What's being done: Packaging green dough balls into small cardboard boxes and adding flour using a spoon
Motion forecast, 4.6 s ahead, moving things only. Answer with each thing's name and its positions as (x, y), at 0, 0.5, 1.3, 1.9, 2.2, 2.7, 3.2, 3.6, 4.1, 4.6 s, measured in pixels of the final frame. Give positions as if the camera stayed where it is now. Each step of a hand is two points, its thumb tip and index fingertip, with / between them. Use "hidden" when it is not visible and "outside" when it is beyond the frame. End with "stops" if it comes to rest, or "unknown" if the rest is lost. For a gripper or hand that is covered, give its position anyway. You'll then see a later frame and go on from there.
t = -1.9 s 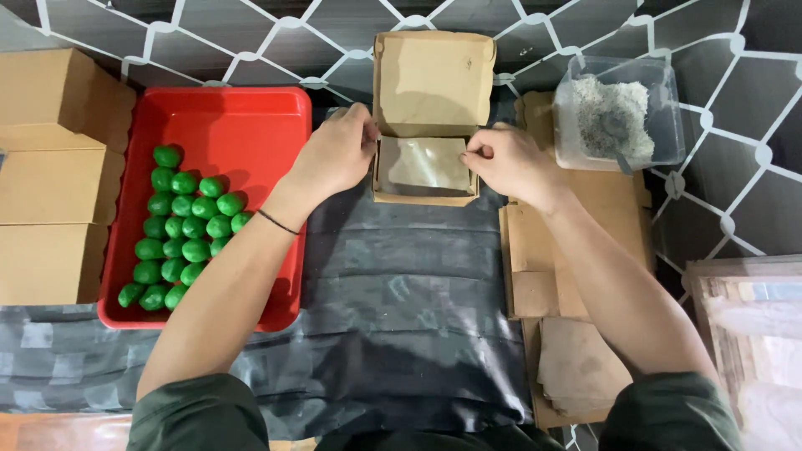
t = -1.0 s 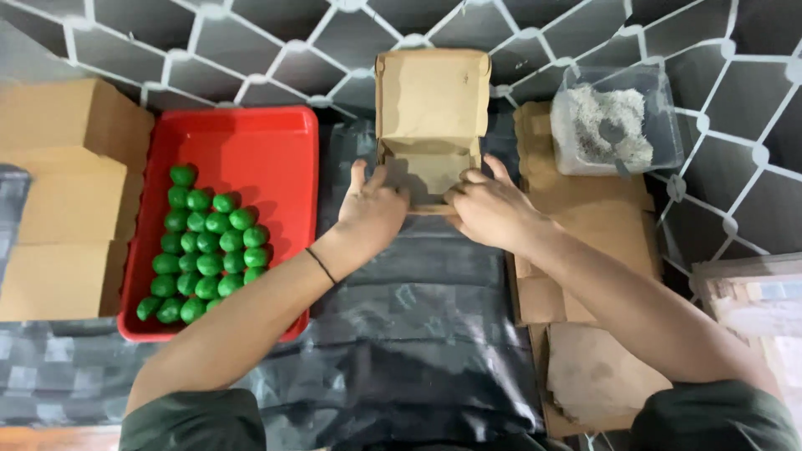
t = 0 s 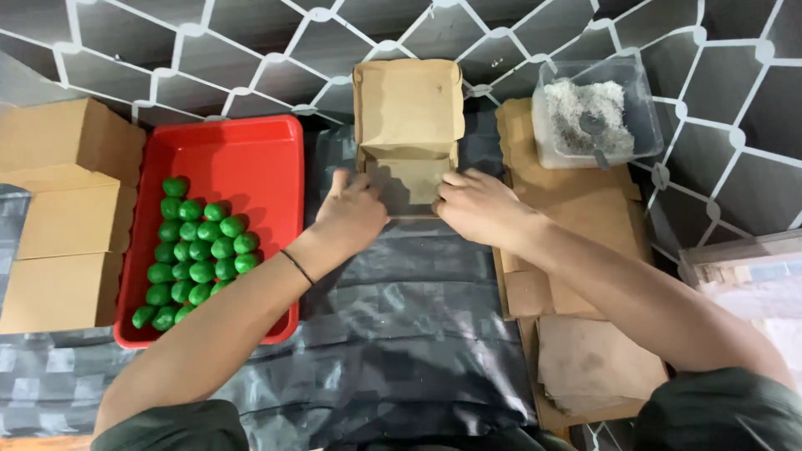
small cardboard box with lid: (407, 150) (425, 187) (426, 176) (413, 174) (392, 171) (403, 180) stops
brown paper liner: (409, 183) (396, 186) (390, 175) (372, 183) stops
green dough ball: (175, 187) (175, 187) (175, 187) (175, 187) (180, 177) (189, 160) (379, 147) (403, 141) (400, 163) hidden
left hand: (386, 220)/(372, 217) (352, 170)/(362, 159) (360, 203)/(365, 164) (134, 176)/(142, 152) (183, 178)/(187, 177) (192, 159)/(172, 149) (396, 156)/(360, 134) (348, 171)/(353, 160) (335, 183)/(339, 169) (336, 186)/(342, 166)
right hand: (442, 219)/(452, 211) (384, 257)/(364, 220) (400, 216)/(406, 218) (398, 228)/(388, 225) (365, 224)/(347, 205) (410, 210)/(392, 159) (391, 173)/(375, 128) (407, 163)/(400, 130) (406, 155)/(411, 156) (397, 146)/(398, 149)

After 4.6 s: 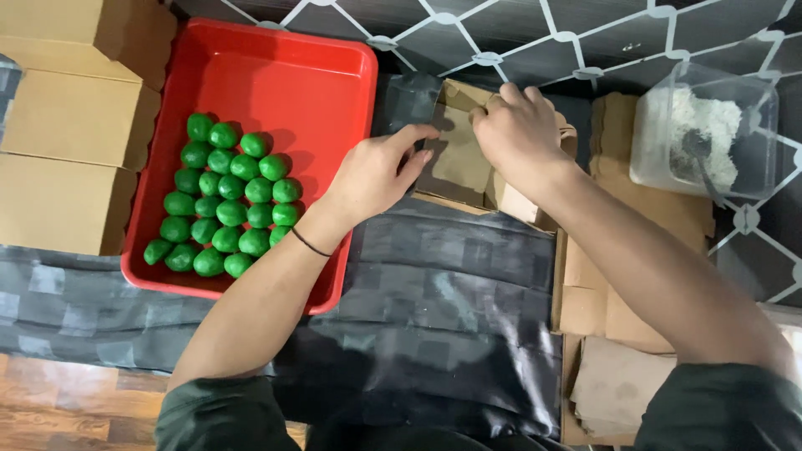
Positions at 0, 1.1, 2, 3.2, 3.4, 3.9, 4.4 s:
green dough ball: (254, 144) hidden (478, 154) hidden hidden hidden (524, 156)
green dough ball: (224, 134) hidden (222, 129) (482, 156) (490, 168) (473, 182) (480, 181)
green dough ball: (199, 127) hidden hidden (443, 180) (419, 162) (408, 148) (415, 158)
left hand: (422, 156)/(436, 134) (224, 128)/(220, 114) (222, 145)/(231, 119) (474, 174)/(464, 145) (436, 153)/(435, 133) (422, 162)/(421, 131) (421, 175)/(428, 144)
right hand: (487, 119)/(487, 123) (258, 151)/(255, 145) (496, 157)/(490, 148) (480, 172)/(454, 131) (491, 186)/(480, 153) (474, 177)/(471, 159) (467, 167)/(482, 166)

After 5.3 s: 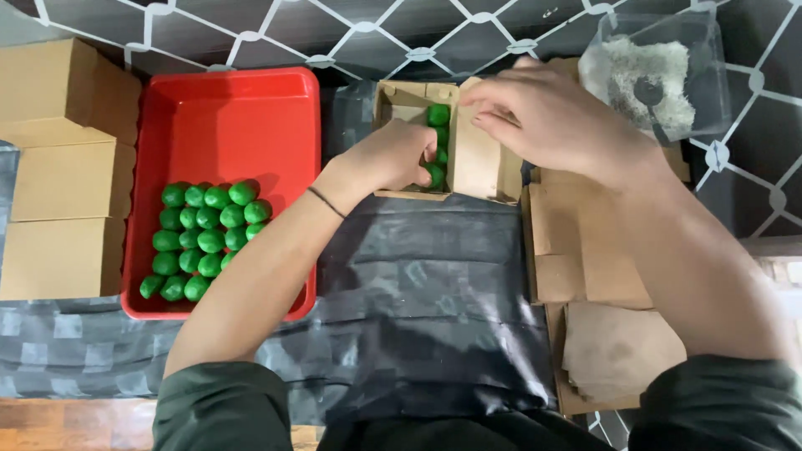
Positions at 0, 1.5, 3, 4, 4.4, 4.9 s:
left hand: (424, 183)/(428, 164) (404, 151)/(429, 147) (415, 146)/(420, 147) (330, 90)/(330, 60) (183, 188)/(177, 184) (196, 203)/(211, 184)
right hand: (477, 113)/(463, 108) (528, 198)/(506, 185) (507, 221)/(488, 213) (496, 240)/(476, 229) (357, 251)/(331, 241) (216, 209)/(204, 196)

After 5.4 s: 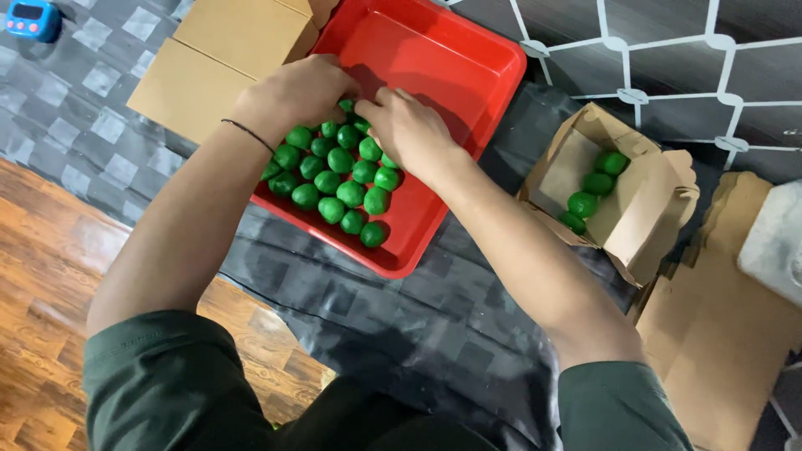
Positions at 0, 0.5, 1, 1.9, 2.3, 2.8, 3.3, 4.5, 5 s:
green dough ball: (362, 124) (368, 122) (440, 134) (572, 156) (561, 158) (580, 172) stops
green dough ball: (347, 105) (355, 98) (359, 95) (361, 97) (364, 99) (366, 96) (364, 97) (361, 99) (367, 85)
left hand: (342, 119)/(359, 102) (349, 106)/(381, 88) (352, 111)/(371, 83) (355, 109)/(370, 86) (356, 111)/(371, 87) (357, 113)/(370, 90) (356, 110)/(369, 89) (365, 117)/(364, 88) (365, 102)/(380, 71)
right hand: (376, 129)/(368, 115) (382, 126)/(363, 108) (378, 124)/(370, 120) (608, 184)/(562, 166) (594, 183)/(563, 183) (612, 170)/(580, 142) (624, 170)/(608, 166) (611, 194)/(604, 168) (587, 283)/(576, 263)

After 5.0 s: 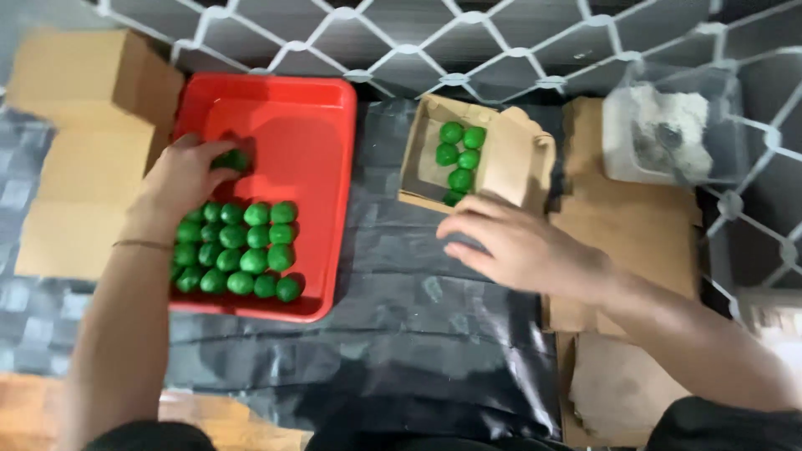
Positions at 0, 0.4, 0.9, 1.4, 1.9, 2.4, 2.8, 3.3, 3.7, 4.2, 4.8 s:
green dough ball: (231, 160) (265, 153) (287, 154) (292, 157) (333, 154) (383, 151) (432, 148) (433, 172) (439, 175) hidden hidden
green dough ball: hidden hidden hidden (264, 162) (263, 165) (297, 137) (299, 153) (295, 160) (285, 175) (451, 166) (433, 184)
left hand: (235, 175)/(237, 144) (263, 169)/(261, 143) (278, 165)/(288, 146) (276, 175)/(280, 134) (276, 179)/(274, 151) (305, 154)/(299, 130) (288, 156)/(289, 144) (303, 175)/(297, 151) (290, 189)/(293, 164) (445, 186)/(455, 149) (362, 196)/(367, 147)
right hand: (450, 249)/(440, 236) (427, 303)/(414, 306) (468, 299)/(458, 298) (388, 237)/(377, 226) (298, 159)/(289, 148) (313, 193)/(299, 179) (435, 166)/(415, 139) (441, 184)/(433, 167) (447, 180)/(437, 167) (449, 161)/(451, 148) (432, 194)/(422, 188)

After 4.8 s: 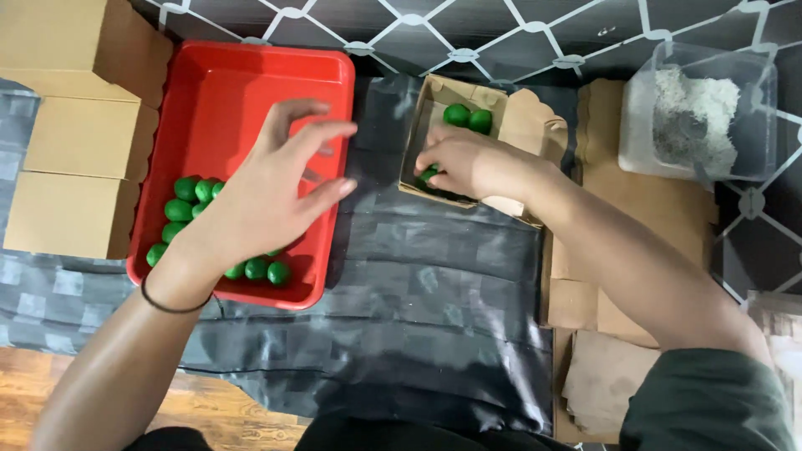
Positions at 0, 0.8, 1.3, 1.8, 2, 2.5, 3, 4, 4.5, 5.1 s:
small cardboard box with lid: (484, 148) (484, 148) (484, 148) (484, 148) (484, 148) (484, 148) (484, 148) (472, 143) (459, 154) (469, 137)
brown paper liner: (434, 123) (434, 123) (434, 123) (434, 123) (434, 123) (434, 123) (434, 123) (443, 186) (456, 210) (463, 187)
green dough ball: (480, 120) (480, 120) (480, 120) (480, 120) (480, 120) (480, 120) (480, 120) (441, 122) (417, 162) (430, 141)
green dough ball: (474, 144) (474, 144) (474, 144) (474, 144) (474, 144) (474, 144) (474, 144) (456, 140) (441, 162) (454, 141)
green dough ball: (465, 166) (465, 166) (465, 166) (465, 166) (465, 166) (465, 166) (465, 166) (468, 159) (465, 163) (476, 141)
green dough ball: (459, 188) (459, 188) (459, 188) (459, 188) (459, 188) (459, 188) (459, 188) (486, 181) (489, 164) (500, 142)
green dough ball: (456, 115) (456, 115) (456, 115) (456, 115) (456, 115) (456, 115) (456, 115) (425, 137) (418, 186) (430, 165)
green dough ball: (449, 138) (449, 138) (449, 138) (449, 138) (449, 138) (449, 138) (449, 138) (438, 158) (442, 188) (455, 167)
green dough ball: hidden hidden hidden hidden hidden (447, 162) (447, 162) (452, 177) (466, 190) (477, 169)
green dough ball: (429, 173) (438, 184) (438, 184) (438, 184) (438, 184) (438, 184) (438, 184) (466, 197) (491, 191) (502, 170)
left hand: (347, 186)/(354, 133) (305, 233)/(311, 198) (307, 245)/(317, 211) (314, 242)/(325, 211) (311, 245)/(322, 213) (299, 250)/(311, 217) (355, 271)/(374, 241) (426, 91)/(397, 68) (404, 148)/(371, 102) (396, 141)/(404, 72)
right hand: (430, 181)/(419, 175) (453, 163)/(455, 168) (450, 175)/(418, 181) (459, 162)/(415, 166) (457, 160)/(431, 162) (468, 151)/(427, 154) (536, 222)/(524, 181) (511, 223)/(494, 195) (539, 176)/(534, 134) (524, 160)/(551, 107)

